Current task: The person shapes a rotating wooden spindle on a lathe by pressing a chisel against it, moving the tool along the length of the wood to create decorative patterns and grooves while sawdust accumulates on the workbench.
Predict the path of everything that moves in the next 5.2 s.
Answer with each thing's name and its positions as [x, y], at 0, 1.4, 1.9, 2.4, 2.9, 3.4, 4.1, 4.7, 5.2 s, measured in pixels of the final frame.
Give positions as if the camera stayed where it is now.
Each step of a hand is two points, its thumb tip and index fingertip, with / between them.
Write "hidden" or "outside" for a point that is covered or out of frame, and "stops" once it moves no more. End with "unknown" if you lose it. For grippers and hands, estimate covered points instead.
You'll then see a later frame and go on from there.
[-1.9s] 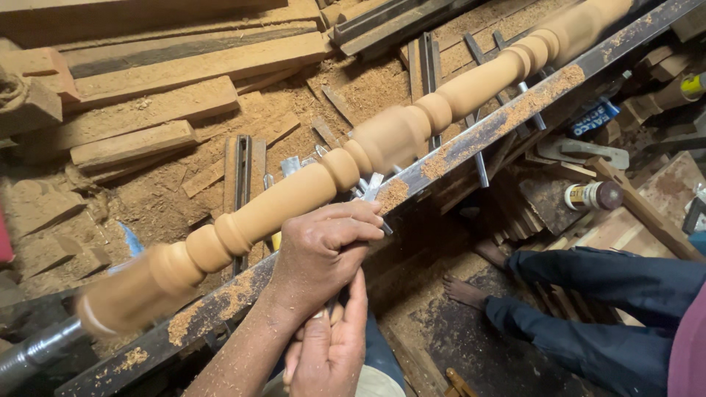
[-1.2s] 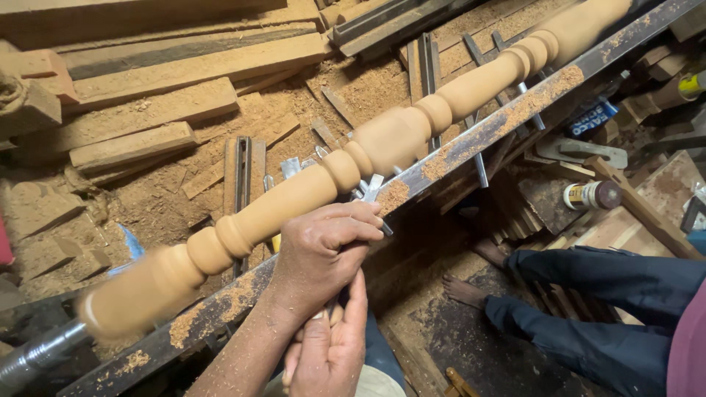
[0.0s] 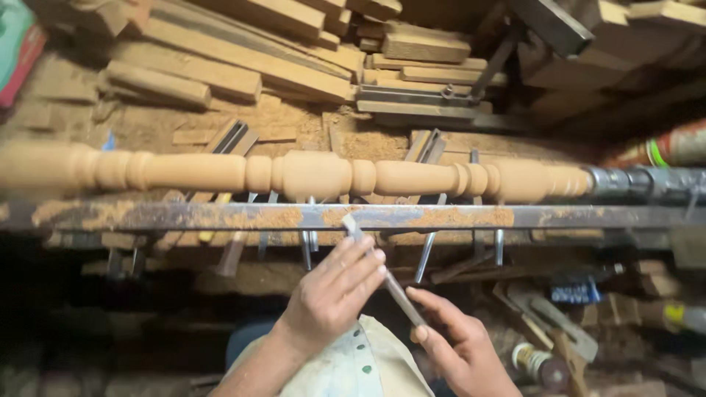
narrow chisel with round steel shank: [388, 279] [397, 248] [397, 246] [399, 243] [400, 242] [399, 240] [404, 241] [385, 258] [369, 267]
left hand: [358, 283]/[369, 268] [370, 241]/[377, 229] [371, 241]/[377, 226] [372, 238]/[378, 225] [374, 238]/[379, 225] [375, 237]/[379, 225] [382, 236]/[386, 221] [365, 247]/[374, 233] [355, 247]/[363, 238]
right hand: [423, 333]/[416, 294] [426, 278]/[415, 248] [428, 276]/[416, 245] [429, 275]/[417, 244] [432, 275]/[419, 243] [433, 274]/[420, 242] [445, 280]/[430, 250] [410, 317]/[406, 280] [383, 329]/[388, 291]

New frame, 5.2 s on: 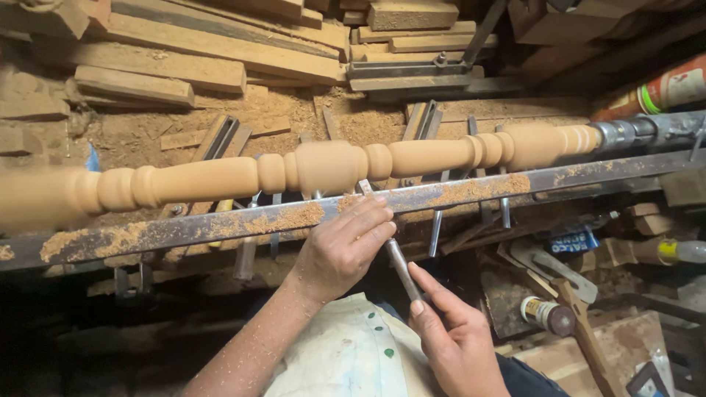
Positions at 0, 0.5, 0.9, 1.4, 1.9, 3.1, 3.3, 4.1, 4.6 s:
narrow chisel with round steel shank: [394, 251] [387, 255] [380, 258] [380, 258] [400, 252] [421, 233] [412, 245] [382, 260] [377, 262]
left hand: [380, 234]/[388, 225] [376, 235]/[381, 228] [371, 237]/[377, 230] [372, 239]/[379, 231] [384, 236]/[393, 224] [406, 227]/[411, 208] [396, 234]/[405, 216] [374, 242]/[382, 233] [370, 249]/[383, 236]
right hand: [414, 309]/[413, 271] [401, 315]/[405, 276] [389, 320]/[396, 280] [389, 321]/[398, 282] [425, 308]/[422, 272] [460, 278]/[442, 245] [442, 297]/[432, 261] [392, 321]/[400, 284] [383, 328]/[392, 288]

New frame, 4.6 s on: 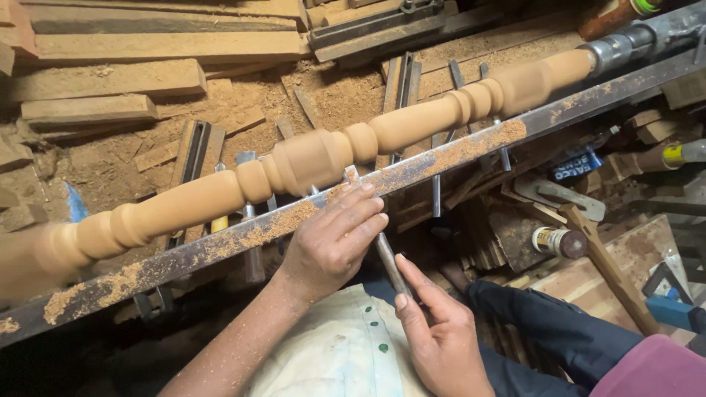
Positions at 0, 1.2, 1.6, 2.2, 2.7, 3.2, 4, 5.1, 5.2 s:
narrow chisel with round steel shank: [383, 245] [449, 204] [461, 205] [480, 209] [497, 203] [496, 203] [473, 209] [450, 195] [446, 199]
left hand: [373, 235]/[383, 221] [499, 196]/[493, 165] [487, 190]/[500, 167] [483, 185]/[507, 168] [500, 185]/[519, 164] [494, 189]/[518, 164] [484, 184]/[502, 170] [478, 187]/[484, 178] [478, 190]/[487, 181]
right hand: [402, 306]/[403, 265] [419, 234]/[419, 207] [446, 245]/[451, 212] [479, 254]/[469, 217] [508, 251]/[488, 215] [505, 252]/[485, 215] [468, 255]/[465, 218] [434, 223]/[452, 192] [425, 234]/[438, 204]

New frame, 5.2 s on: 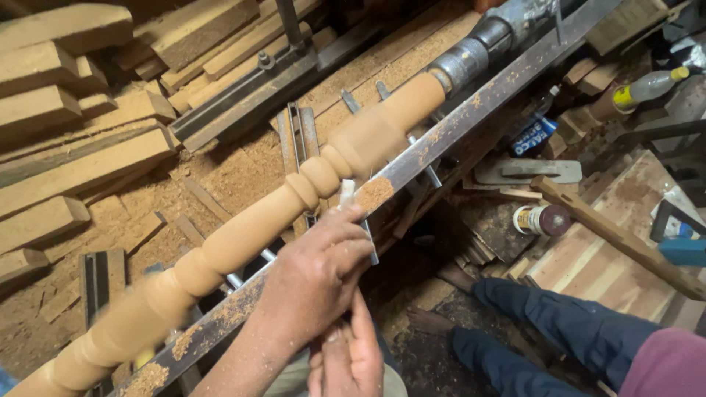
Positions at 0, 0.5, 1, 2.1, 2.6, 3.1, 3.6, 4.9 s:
narrow chisel with round steel shank: [339, 279] [329, 273] [326, 270] [322, 270] [321, 270] [319, 275] [332, 273] [402, 265]
left hand: [365, 263]/[369, 253] [367, 261]/[368, 254] [362, 254]/[362, 243] [356, 248]/[355, 242] [357, 251]/[356, 244] [350, 253]/[348, 252] [353, 254]/[355, 245] [383, 251]/[395, 231]
right hand: [328, 325]/[346, 274] [317, 311]/[341, 268] [313, 307]/[340, 266] [310, 307]/[333, 267] [310, 303]/[332, 265] [306, 314]/[332, 274] [324, 325]/[348, 276] [430, 315]/[412, 269]

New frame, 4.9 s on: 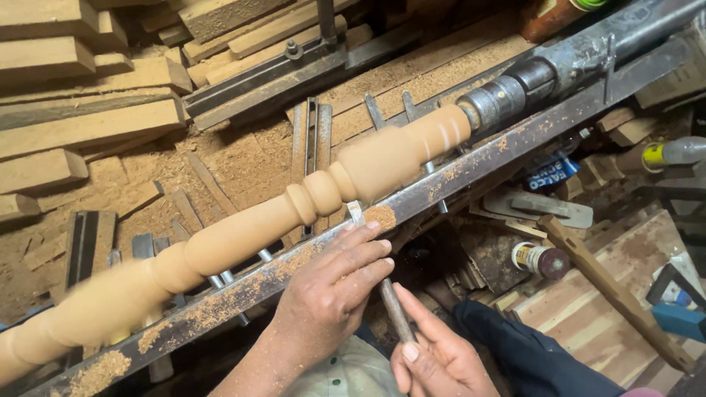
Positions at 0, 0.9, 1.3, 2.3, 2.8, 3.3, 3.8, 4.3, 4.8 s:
narrow chisel with round steel shank: [388, 294] [356, 369] [446, 313] [293, 280] [253, 252] stops
wide flat steel chisel: hidden hidden hidden hidden hidden [242, 337] outside outside outside
left hand: [372, 279]/[387, 263] [358, 343]/[352, 331] [359, 329]/[365, 311] [301, 379]/[297, 360] [206, 396]/[202, 381] outside outside outside outside
right hand: [407, 349]/[399, 295] [422, 361]/[426, 325] [464, 352]/[456, 315] [317, 309]/[324, 301] [186, 306]/[201, 289] [245, 347]/[239, 335] outside/[90, 378] outside/[113, 367] outside/[105, 396]

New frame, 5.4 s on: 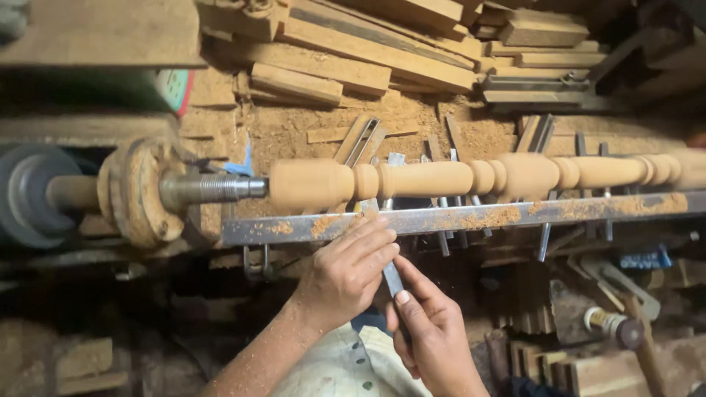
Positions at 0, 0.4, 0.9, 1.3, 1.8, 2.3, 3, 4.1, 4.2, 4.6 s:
wide flat steel chisel: [390, 272] [373, 278] [347, 278] [322, 268] [341, 270] [364, 279] [398, 274] [428, 249] [424, 256] [408, 267]
left hand: [376, 262]/[391, 244] [362, 265]/[380, 247] [342, 270]/[368, 252] [348, 296]/[353, 265] [339, 290]/[360, 262] [348, 272]/[378, 254] [385, 268]/[400, 241] [411, 248]/[414, 223] [407, 251]/[413, 226] [392, 256]/[404, 237]
right hand: [400, 296]/[393, 257] [378, 304]/[382, 267] [342, 298]/[361, 265] [313, 275]/[316, 258] [340, 296]/[353, 267] [364, 303]/[369, 268] [406, 296]/[396, 262] [442, 259]/[414, 235] [437, 267]/[410, 239] [419, 285]/[403, 252]

